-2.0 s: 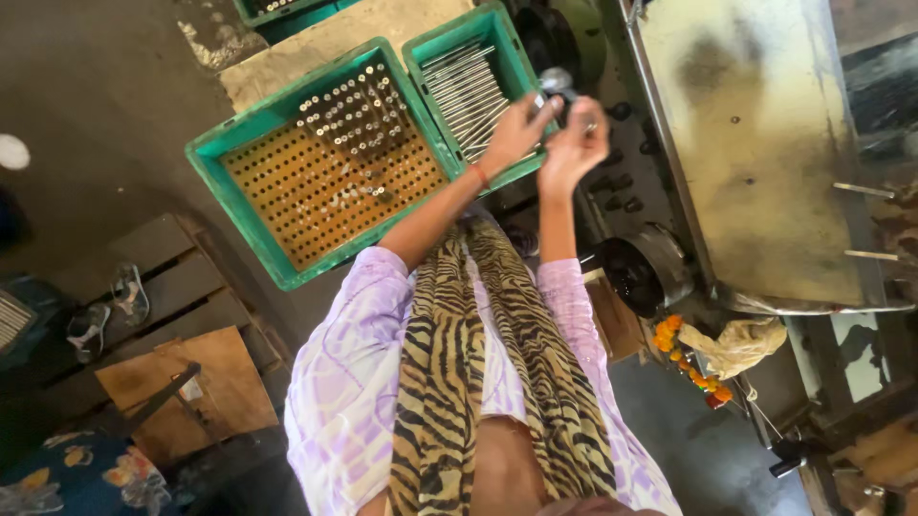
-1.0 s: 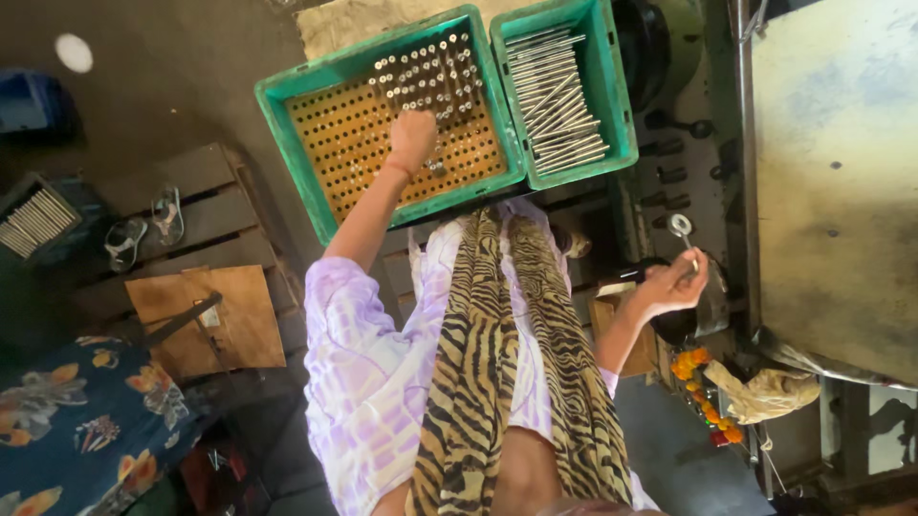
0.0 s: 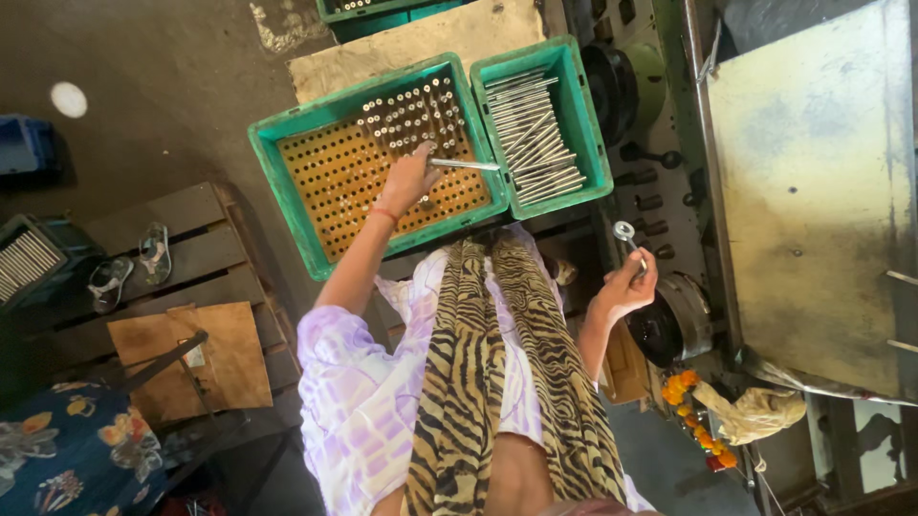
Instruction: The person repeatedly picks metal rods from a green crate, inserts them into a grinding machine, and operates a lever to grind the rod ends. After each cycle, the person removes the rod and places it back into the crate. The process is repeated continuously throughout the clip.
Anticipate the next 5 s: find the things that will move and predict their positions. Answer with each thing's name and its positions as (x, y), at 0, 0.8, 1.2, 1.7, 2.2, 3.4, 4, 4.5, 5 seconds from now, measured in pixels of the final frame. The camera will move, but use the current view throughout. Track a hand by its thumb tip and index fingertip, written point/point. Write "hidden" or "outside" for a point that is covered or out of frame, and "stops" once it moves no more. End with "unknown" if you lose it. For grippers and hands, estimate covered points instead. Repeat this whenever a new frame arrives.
ring-shaped metal drive clamp: (624, 231) (624, 237) (614, 244) (610, 245) (608, 247) (618, 255) (627, 267) (655, 265) (688, 274)
small metal hex key: (638, 257) (636, 264) (626, 270) (624, 270) (622, 271) (629, 276) (635, 303) (659, 304) (690, 321)
shiny steel rod: hidden hidden hidden hidden hidden (611, 258) (621, 269) (597, 282) (635, 290)
shiny steel rod: (463, 165) (451, 193) stops
left hand: (433, 168)/(429, 160) (442, 188)/(441, 165) (431, 198)/(427, 202) (447, 189)/(436, 176) (423, 210)/(417, 208) (629, 286)/(632, 268) (650, 297)/(642, 286) (673, 289)/(665, 281) (708, 297)/(695, 290)
right hand: (637, 253)/(639, 249) (635, 260)/(638, 255) (624, 265)/(627, 262) (620, 266)/(623, 261) (618, 267)/(623, 263) (646, 289)/(619, 293) (639, 308)/(642, 302) (660, 303)/(651, 309) (679, 333)/(672, 332)

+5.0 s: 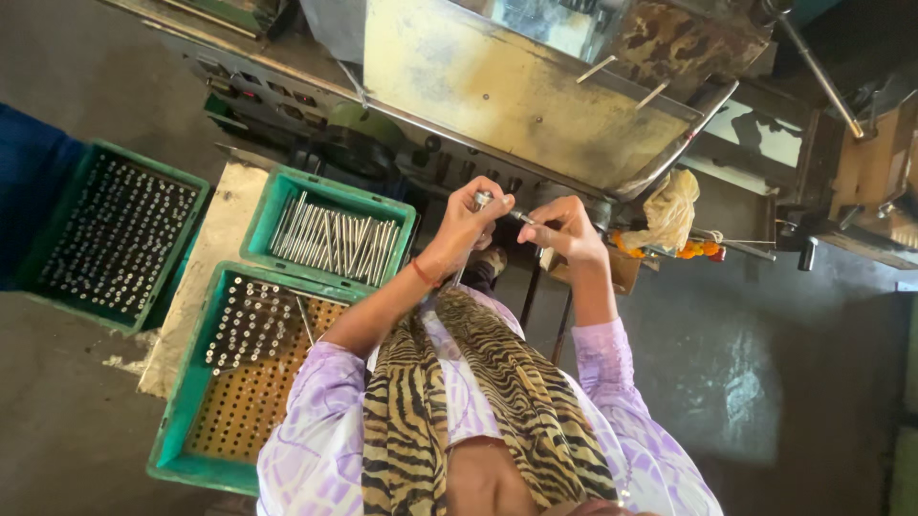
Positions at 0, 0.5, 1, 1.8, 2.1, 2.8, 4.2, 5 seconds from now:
steel tailstock lever: (822, 76) (822, 76) (821, 47) (814, 61) (817, 59) (812, 68) (829, 66) (829, 66)
ring-shaped metal drive clamp: (483, 199) (557, 102) hidden hidden outside outside outside hidden
ring-shaped metal drive clamp: hidden hidden hidden outside outside outside outside (442, 96)
small metal hex key: (525, 219) (587, 133) hidden hidden hidden hidden hidden hidden
shiny steel rod: (469, 247) (531, 148) outside outside outside outside outside hidden
shiny steel rod: hidden hidden hidden outside outside outside outside (439, 99)
left hand: (507, 199)/(498, 203) (581, 104)/(572, 110) outside outside outside outside outside (463, 96)/(436, 91)
right hand: (527, 235)/(528, 238) (590, 140)/(583, 155) (864, 60)/(875, 77) (879, 76)/(858, 107) (883, 77)/(861, 101) (862, 90)/(840, 123) (818, 170)/(831, 179) (597, 193)/(588, 196)

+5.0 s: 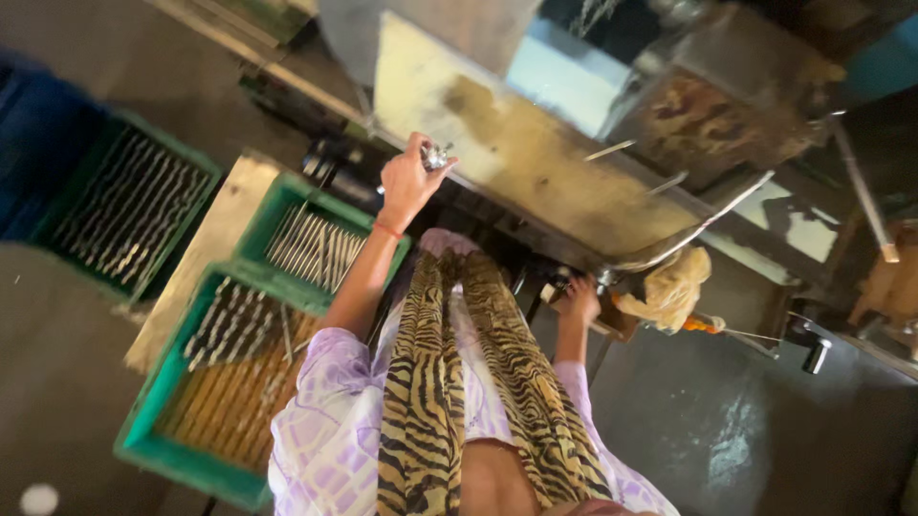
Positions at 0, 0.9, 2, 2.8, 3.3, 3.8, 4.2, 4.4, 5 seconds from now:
ring-shaped metal drive clamp: (433, 156) (315, 246) (476, 270) (453, 282) (447, 287) (429, 305) (409, 291) (397, 273) (404, 313)
small metal hex key: hidden (357, 237) (498, 285) (477, 295) (472, 299) (454, 314) (437, 301) (424, 288) (430, 306)
shiny steel rod: (429, 159) (310, 251) (309, 252) hidden hidden hidden hidden hidden hidden
shiny steel rod: (311, 339) (311, 339) hidden hidden (310, 339) (295, 326) (332, 281) (397, 271) (403, 308)
left hand: (455, 159)/(428, 150) (331, 230)/(323, 254) (329, 240)/(312, 233) (392, 253)/(384, 256) (321, 323)/(311, 317) (288, 315)/(281, 311) (339, 294)/(342, 289) (393, 289)/(393, 266) (406, 336)/(398, 321)
right hand: (590, 265)/(581, 264) (365, 228)/(362, 243) (500, 283)/(504, 277) (478, 296)/(478, 291) (471, 300)/(472, 294) (451, 316)/(452, 308) (432, 302)/(435, 293) (424, 294)/(423, 284) (446, 294)/(436, 319)

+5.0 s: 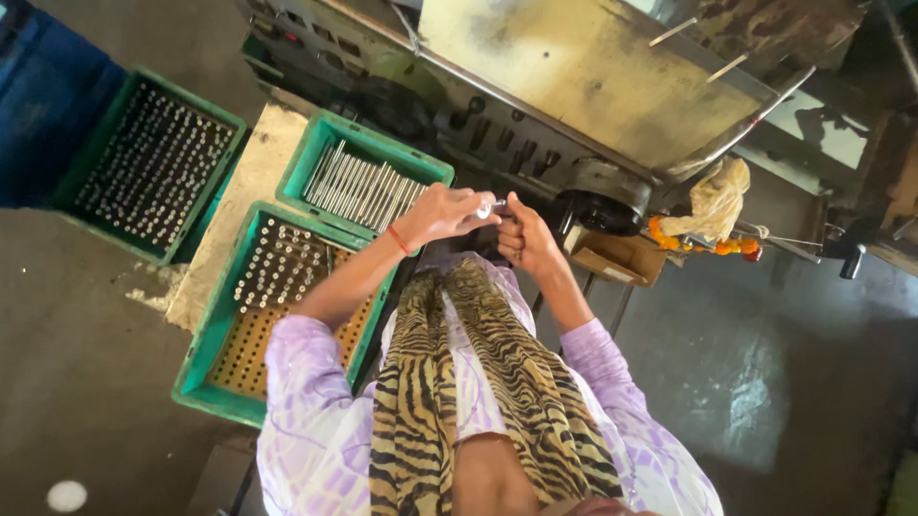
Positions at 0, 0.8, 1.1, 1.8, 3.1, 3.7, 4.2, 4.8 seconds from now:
steel tailstock lever: (904, 50) (904, 50) (904, 50) (904, 50) outside outside outside outside
ring-shaped metal drive clamp: (485, 205) (503, 182) (519, 176) (521, 179) hidden hidden hidden hidden
small metal hex key: (503, 204) (538, 199) (547, 214) (553, 209) hidden hidden hidden hidden
shiny steel rod: (475, 209) (498, 189) (492, 222) (513, 187) outside outside outside outside
left hand: (496, 218)/(488, 202) (533, 189)/(521, 185) (538, 185)/(531, 181) (547, 177)/(537, 180) outside outside outside outside
right hand: (518, 190)/(510, 216) (540, 199)/(540, 190) (541, 230)/(540, 235) (559, 224)/(576, 235) outside outside outside outside

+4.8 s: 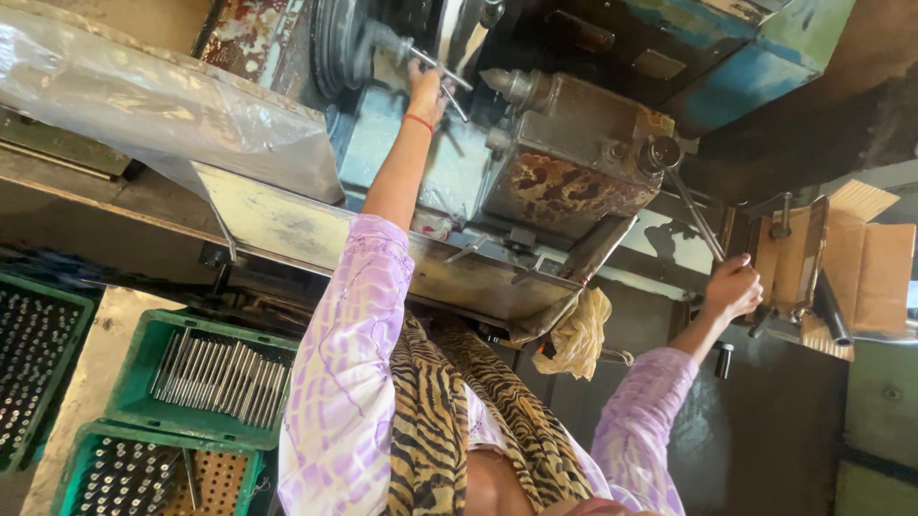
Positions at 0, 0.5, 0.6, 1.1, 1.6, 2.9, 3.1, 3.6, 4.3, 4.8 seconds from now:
ring-shaped metal drive clamp: (406, 49) (433, 33) (432, 34) (413, 53) (399, 53) (260, 332) (234, 351) (202, 397) (271, 327) (347, 362)
ring-shaped metal drive clamp: hidden (448, 24) (447, 26) (423, 45) (407, 43) hidden hidden hidden hidden hidden
small metal hex key: hidden hidden hidden hidden hidden (351, 333) (265, 350) (234, 370) (307, 338) (373, 371)
shiny steel rod: (440, 70) (465, 61) (465, 61) (444, 75) (434, 64) (258, 335) (234, 355) (197, 404) (182, 394) hidden
shiny steel rod: (452, 102) (478, 58) (478, 59) (454, 70) (444, 57) hidden hidden hidden hidden hidden
shiny steel rod: (189, 479) (189, 479) (189, 479) (189, 479) (189, 479) (189, 479) (189, 479) (189, 479) (189, 479) (196, 459)
left hand: (446, 48)/(427, 30) (481, 31)/(456, 14) (481, 32)/(454, 16) (454, 42)/(427, 36) (442, 34)/(410, 23) (279, 323)/(270, 334) (249, 332)/(252, 356) (207, 376)/(212, 398) (196, 388)/(170, 368) (176, 470)/(173, 471)
right hand: (750, 246)/(735, 269) (762, 240)/(745, 258) (762, 239)/(747, 258) (763, 239)/(750, 259) (748, 246)/(738, 263) (356, 333)/(352, 339) (279, 344)/(281, 357) (242, 367)/(237, 368) (300, 344)/(308, 327) (369, 375)/(373, 363)

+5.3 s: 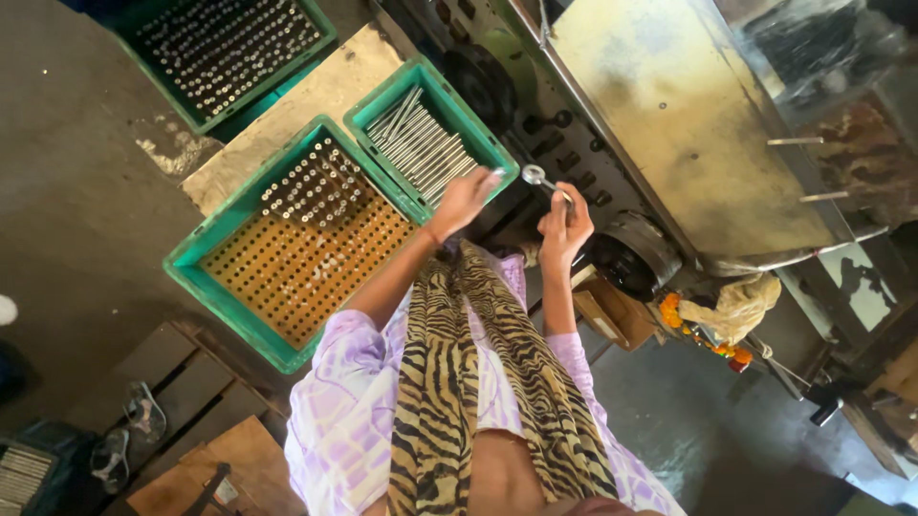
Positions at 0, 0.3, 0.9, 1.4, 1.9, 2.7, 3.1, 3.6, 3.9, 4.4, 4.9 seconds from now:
ring-shaped metal drive clamp: (534, 175) (543, 167) (539, 186) (547, 199) (571, 207) (535, 215) (409, 170) (479, 125) (580, 107) (588, 137) (470, 156)
small metal hex key: (559, 192) (564, 185) (566, 207) (577, 226) (588, 247) (551, 238) hidden hidden hidden hidden hidden
shiny steel rod: (485, 183) (524, 179) (530, 190) (537, 202) (526, 236) (492, 244) (417, 199) (483, 158) (568, 144) (571, 170) (465, 185)
left hand: (498, 178)/(496, 176) (539, 182)/(545, 160) (560, 200)/(554, 187) (574, 213)/(562, 209) (587, 221)/(581, 218) (542, 219)/(538, 224) (412, 153)/(411, 175) (472, 108)/(488, 121) (579, 91)/(586, 104) (591, 122)/(594, 135) (472, 136)/(473, 152)
right hand: (559, 194)/(558, 187) (565, 191)/(567, 182) (591, 210)/(561, 223) (578, 229)/(582, 219) (576, 262)/(572, 265) (552, 251)/(553, 273) (535, 262)/(542, 275) (621, 217)/(626, 235) (731, 216)/(729, 236) (661, 219)/(660, 238) (562, 229)/(568, 243)

